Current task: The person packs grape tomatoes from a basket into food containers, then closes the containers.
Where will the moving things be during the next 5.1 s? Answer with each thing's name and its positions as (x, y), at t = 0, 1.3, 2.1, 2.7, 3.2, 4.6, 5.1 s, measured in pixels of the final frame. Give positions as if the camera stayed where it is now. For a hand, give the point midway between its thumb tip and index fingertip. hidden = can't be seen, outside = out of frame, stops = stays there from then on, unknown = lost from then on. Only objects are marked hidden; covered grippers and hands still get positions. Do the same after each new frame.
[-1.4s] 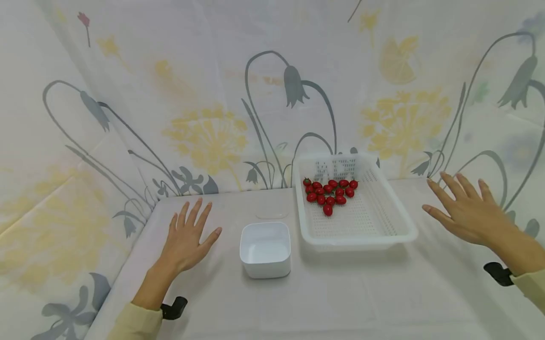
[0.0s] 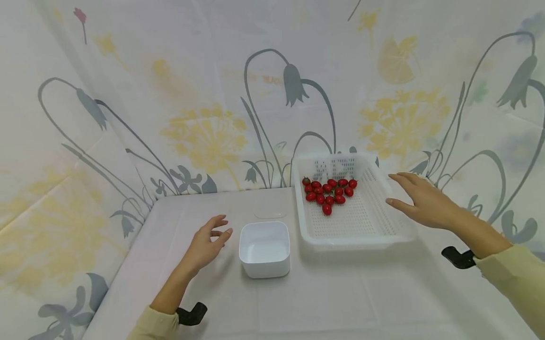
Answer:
red grape tomato: (327, 209) (327, 209) (327, 209) (327, 209) (324, 214) (313, 211) (315, 208)
left hand: (233, 222) (245, 234) stops
right hand: (389, 189) (344, 188) (333, 203) (327, 208) (323, 211) (313, 208) (316, 205)

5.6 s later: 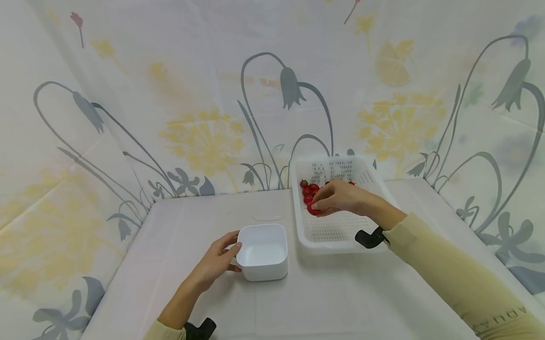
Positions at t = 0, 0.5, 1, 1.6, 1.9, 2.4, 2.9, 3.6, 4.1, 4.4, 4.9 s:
red grape tomato: (313, 209) (304, 210) (291, 223) (266, 236) (255, 239) (254, 243) (254, 247) (253, 249) (251, 252) (256, 249) (256, 249)
right hand: (315, 206) (306, 209) (293, 220) (267, 233) (257, 237) (256, 244) (258, 249) (259, 248) (255, 245) (261, 232) (295, 201)

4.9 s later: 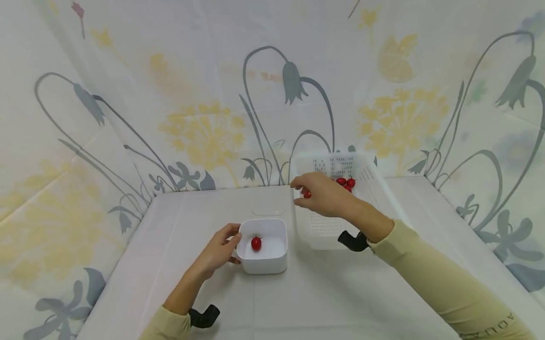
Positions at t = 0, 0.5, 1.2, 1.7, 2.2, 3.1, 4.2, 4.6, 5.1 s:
right hand: (295, 196) (328, 179) (337, 185) (339, 191) (338, 200) (340, 202) (339, 200) (336, 200) (333, 200)

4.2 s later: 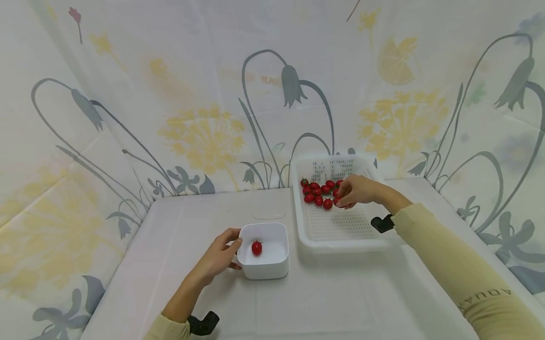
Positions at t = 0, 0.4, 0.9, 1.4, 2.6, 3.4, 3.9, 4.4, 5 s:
red grape tomato: (338, 202) (337, 202) (335, 204) (328, 207) (307, 218) (290, 228) (277, 235) (264, 244) (256, 250)
right hand: (340, 203) (337, 203) (334, 203) (328, 207) (309, 220) (292, 230) (279, 237) (264, 246) (259, 251)

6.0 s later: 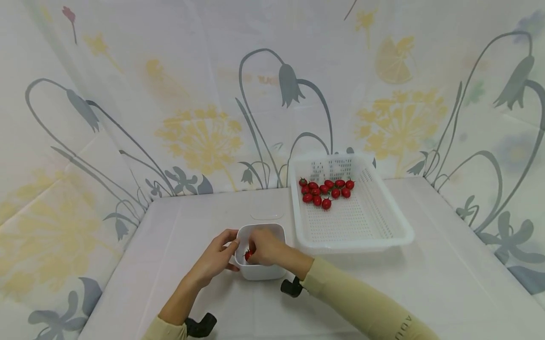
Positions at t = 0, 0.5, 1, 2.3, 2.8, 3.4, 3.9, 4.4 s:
right hand: (253, 258) (252, 260) (254, 259) (287, 231) (309, 213) (326, 195) (333, 195) (333, 196)

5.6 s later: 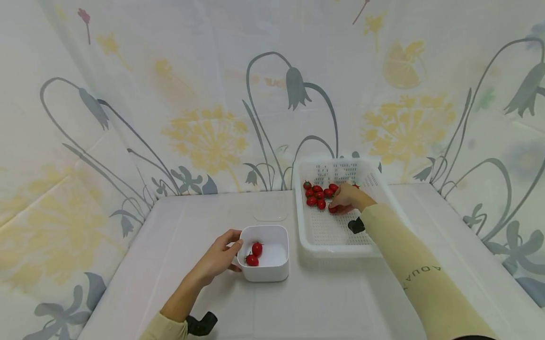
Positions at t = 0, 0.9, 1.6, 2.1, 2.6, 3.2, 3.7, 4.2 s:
red grape tomato: (333, 209) (332, 206) (330, 204) (329, 205) (327, 206) (320, 211) (307, 215) (294, 220)
right hand: (332, 205) (332, 202) (329, 199) (328, 201) (327, 202) (321, 208) (309, 212) (296, 216)

